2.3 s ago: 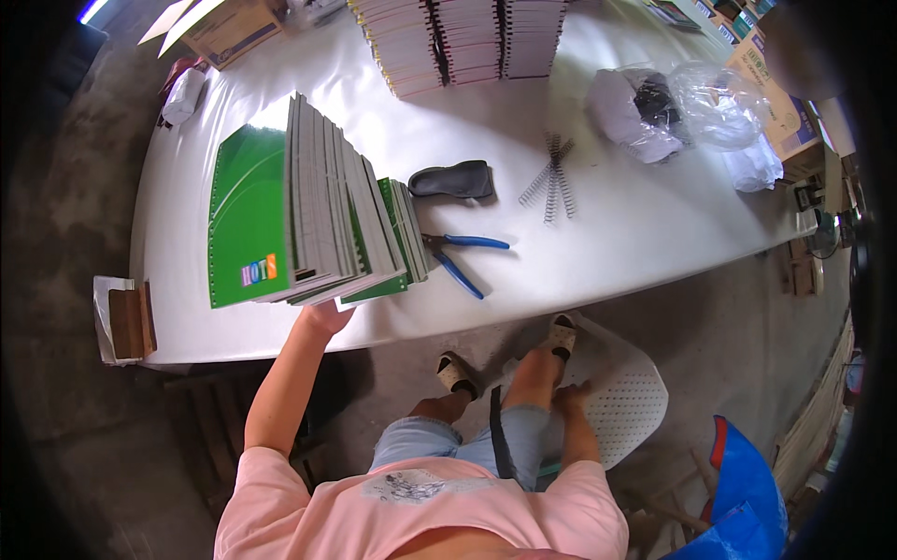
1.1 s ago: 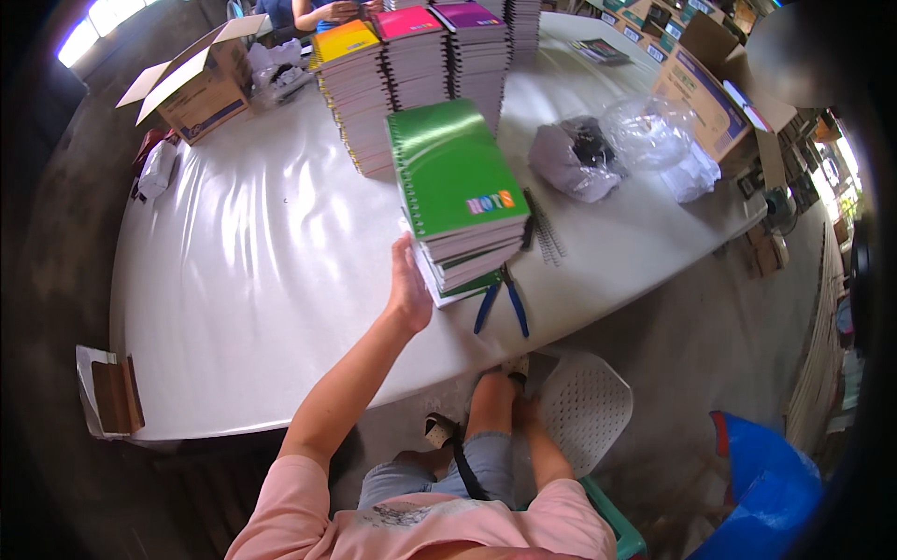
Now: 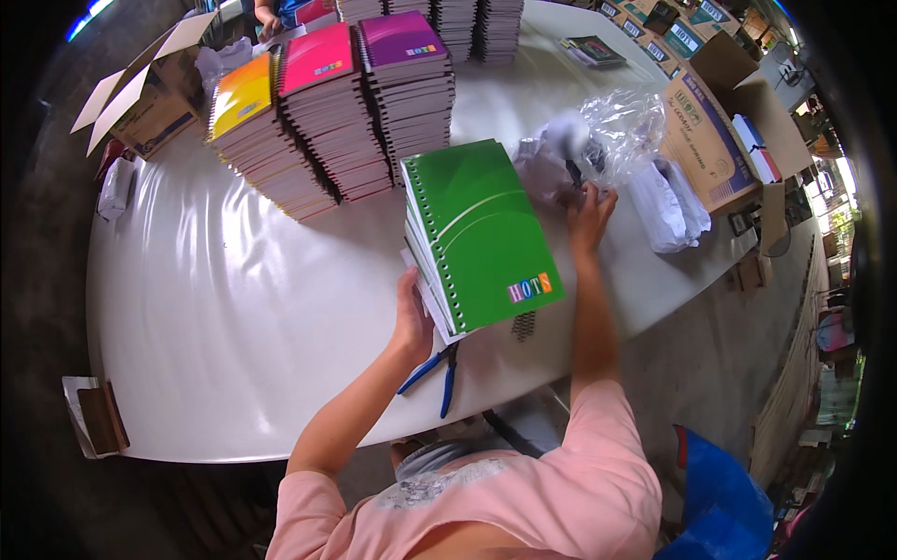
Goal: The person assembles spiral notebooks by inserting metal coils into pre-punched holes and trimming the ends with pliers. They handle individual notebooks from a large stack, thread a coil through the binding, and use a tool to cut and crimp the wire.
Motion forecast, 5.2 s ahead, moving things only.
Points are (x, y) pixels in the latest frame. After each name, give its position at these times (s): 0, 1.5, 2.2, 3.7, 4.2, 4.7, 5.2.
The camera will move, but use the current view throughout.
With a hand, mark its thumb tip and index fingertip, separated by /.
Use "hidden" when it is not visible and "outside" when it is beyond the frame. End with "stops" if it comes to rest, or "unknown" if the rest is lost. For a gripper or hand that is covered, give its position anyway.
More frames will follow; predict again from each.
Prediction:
blue-handled pliers: (439, 371) (439, 371) (439, 371) (442, 357) (548, 288) (577, 330) (577, 330)
green notebook: (484, 235) (484, 235) (484, 235) (484, 235) (544, 214) (602, 444) (462, 371)
metal spiral coil: hidden (522, 282) (554, 241) hidden hidden hidden (544, 332)
crumpled plastic bag with dark contents: (563, 157) (592, 164) (579, 172) stops
left hand: (413, 268)/(439, 263) (517, 370)/(504, 353) (471, 327)/(404, 289) (467, 370)/(433, 332) (563, 312)/(567, 290) (530, 375)/(460, 330) (491, 363)/(474, 357)
right hand: (571, 197)/(585, 182) (565, 193)/(567, 179) (558, 253)/(569, 231) (589, 151)/(568, 144) (549, 134)/(544, 122) (599, 322)/(609, 276) (539, 348)/(531, 336)

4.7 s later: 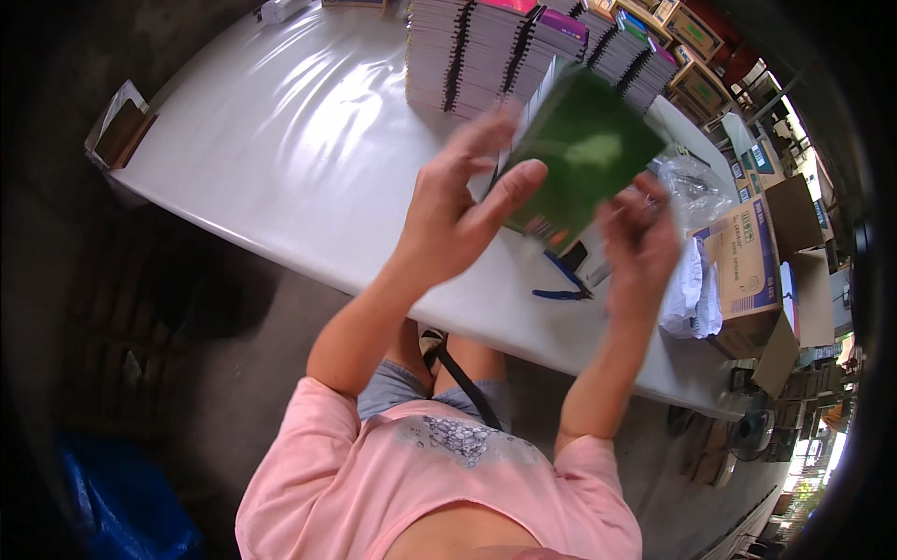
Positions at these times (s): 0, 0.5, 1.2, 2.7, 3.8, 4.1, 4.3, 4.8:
black rubber pad: (573, 256) (573, 256) (573, 256) (514, 309) (492, 279) (487, 256) (487, 266) (586, 249)
green notebook: (580, 157) (447, 259) (450, 265) (464, 291) (476, 289) (479, 290) (478, 287) (470, 283)
metal spiral coil: hidden (532, 300) (521, 294) (522, 340) (513, 316) (496, 300) (497, 301) (479, 274)
left hand: (529, 172)/(498, 112) (470, 289)/(463, 267) (489, 288)/(466, 266) (497, 319)/(462, 284) (493, 309)/(455, 243) (494, 311)/(455, 247) (490, 315)/(454, 246) (452, 266)/(443, 261)
right hand: (602, 203)/(623, 175) (521, 300)/(521, 286) (508, 296)/(508, 281) (516, 321)/(510, 305) (509, 283)/(497, 268) (501, 275)/(495, 264) (495, 274)/(490, 261) (610, 259)/(622, 237)

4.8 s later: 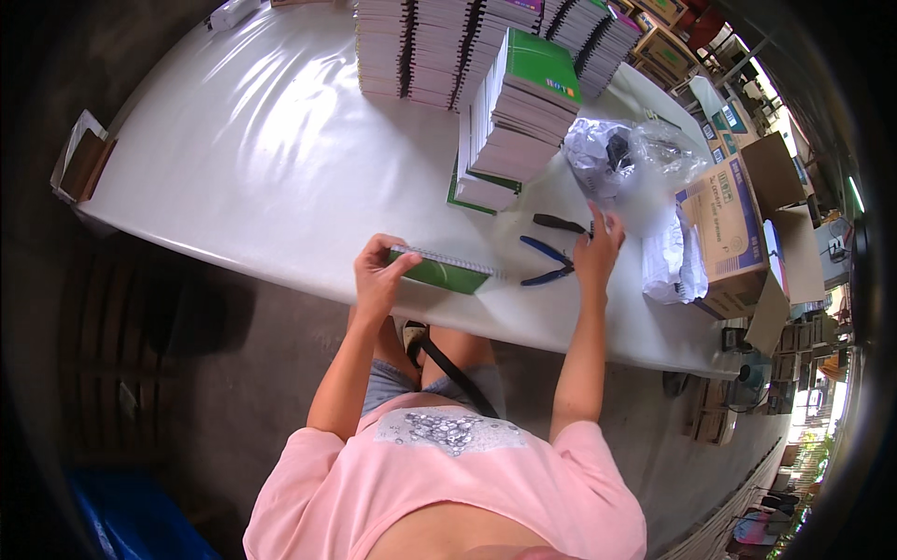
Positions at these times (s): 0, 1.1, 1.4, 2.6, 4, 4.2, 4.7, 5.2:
blue-handled pliers: (552, 263) (523, 323) (514, 320) (506, 294) (530, 290) stops
green notebook: (440, 272) (430, 257) (434, 268) (355, 232) (328, 218) stops
green notebook: (542, 66) (542, 66) (542, 66) (542, 66) (570, 51) (564, 86) (431, 299) (445, 267)
metal spiral coil: (451, 260) (439, 246) (452, 258) (341, 208) (307, 209) stops
metal spiral coil: hidden hidden hidden hidden hidden hidden (590, 242) (632, 236)
left hand: (422, 256)/(412, 252) (411, 269)/(403, 256) (434, 276)/(419, 267) (316, 239)/(295, 237) (536, 109)/(525, 76) (535, 75)/(527, 63) (436, 287)/(454, 270) (463, 289)/(479, 268)
right hand: (585, 231)/(595, 208) (514, 343)/(526, 297) (489, 322)/(524, 287) (492, 304)/(507, 276) (583, 75)/(597, 69) (575, 136)/(602, 114) (590, 258)/(597, 248) (623, 262)/(634, 226)

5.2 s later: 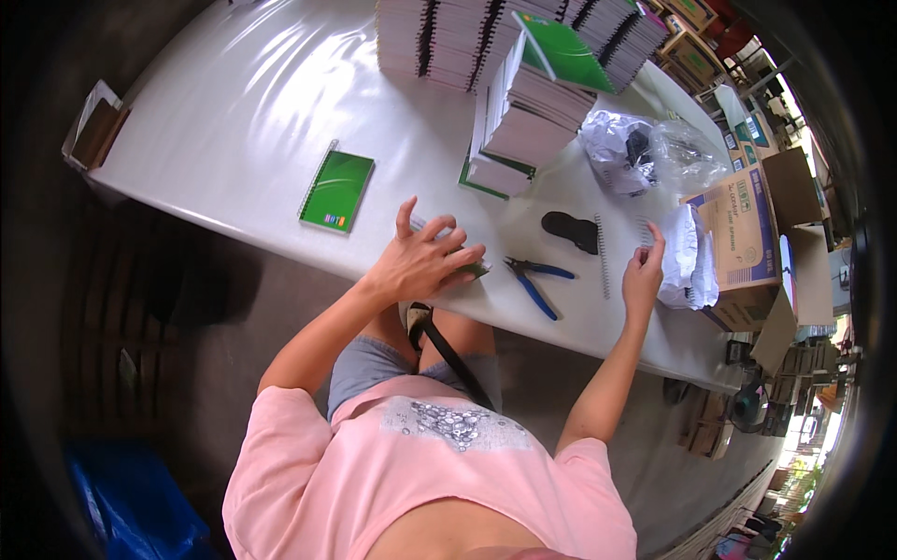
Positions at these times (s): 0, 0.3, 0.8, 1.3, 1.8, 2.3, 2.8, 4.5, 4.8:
blue-handled pliers: (534, 279) (534, 279) (534, 279) (534, 279) (534, 279) (534, 279) (534, 279) (496, 271) (457, 275)
black rubber pad: (570, 231) (570, 231) (570, 231) (570, 231) (579, 217) (512, 265) (479, 275) (575, 248) (575, 248)
green notebook: (451, 249) (444, 248) (443, 245) (446, 250) (453, 261) (450, 264) (437, 249) (440, 225) (441, 208)
metal spiral coil: (646, 235) (525, 275) (503, 275) (500, 277) (508, 291) (502, 294) (506, 303) (455, 218) (457, 203)
left hand: (469, 273)/(487, 252) (491, 274)/(468, 249) (485, 272)/(461, 235) (482, 283)/(460, 241) (484, 286)/(451, 244) (481, 285)/(449, 247) (476, 283)/(444, 239) (436, 236)/(422, 229) (435, 245)/(423, 234)
right hand: (635, 261)/(649, 225) (514, 273)/(513, 257) (505, 272)/(498, 262) (506, 283)/(501, 264) (579, 243)/(582, 221) (510, 264)/(505, 253) (497, 261)/(486, 243) (490, 286)/(496, 256) (450, 289)/(451, 257)

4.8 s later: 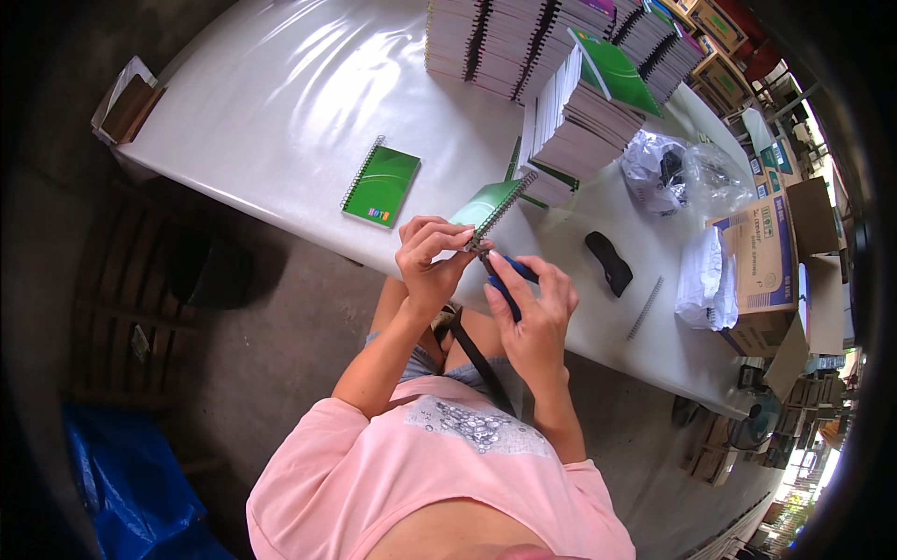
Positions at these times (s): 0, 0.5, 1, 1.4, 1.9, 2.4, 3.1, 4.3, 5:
blue-handled pliers: (503, 277) (495, 291) (549, 282) (572, 282) stops
green notebook: (486, 211) (488, 211) (431, 221) (384, 205) (383, 185) (382, 174) stops
green notebook: (615, 73) (615, 73) (615, 73) (615, 73) (607, 72) (630, 129) (490, 262) stops
metal spiral coil: (502, 209) (501, 208) (447, 212) (400, 219) (400, 218) (399, 217) (405, 189) stops
metal spiral coil: (645, 308) (645, 308) (645, 308) (645, 308) (645, 308) (645, 308) (656, 296) (544, 285) (557, 302)
left hand: (478, 247)/(469, 235) (478, 247)/(469, 243) (416, 189)/(423, 170) (421, 177)/(428, 138) (416, 183)/(399, 157) (411, 171)/(394, 148) (526, 289)/(505, 260) (528, 288)/(507, 266) (522, 292)/(510, 267)
right hand: (493, 291)/(497, 259) (489, 299)/(491, 267) (539, 294)/(546, 269) (582, 249)/(597, 225) (637, 81)/(640, 82) (634, 178)/(701, 122) (656, 295)/(667, 286) (546, 280)/(535, 276) (532, 300)/(537, 260)

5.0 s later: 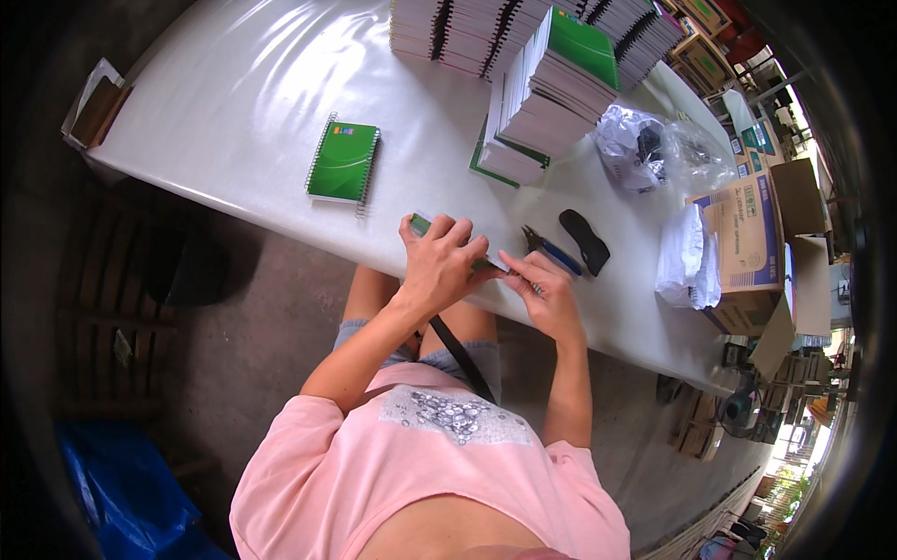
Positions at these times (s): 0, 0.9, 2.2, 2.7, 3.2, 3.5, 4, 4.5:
blue-handled pliers: (548, 251) (548, 251) (548, 251) (548, 251) (548, 251) (548, 251) (527, 262) (570, 258)
black rubber pad: (584, 241) (596, 220) (505, 256) (491, 234) (477, 208) (513, 210) (587, 230) (587, 230)
green notebook: (457, 245) (462, 257) (468, 252) (470, 249) (472, 249) (476, 249) (466, 246) (466, 229)
metal spiral coil: (530, 284) (505, 290) (519, 297) (511, 276) (489, 254) (485, 244) (475, 233) (480, 212)
left hand: (494, 274)/(481, 248) (492, 283)/(466, 250) (488, 269)/(453, 208) (486, 263)/(445, 201) (484, 265)/(445, 203) (477, 245)/(444, 202) (444, 212)/(418, 175) (448, 212)/(414, 172)
right hand: (505, 283)/(509, 240) (599, 244)/(600, 224) (513, 252)/(498, 233) (498, 229)/(481, 213) (489, 224)/(473, 209) (529, 220)/(523, 201) (526, 278)/(542, 248) (549, 268)/(566, 238)

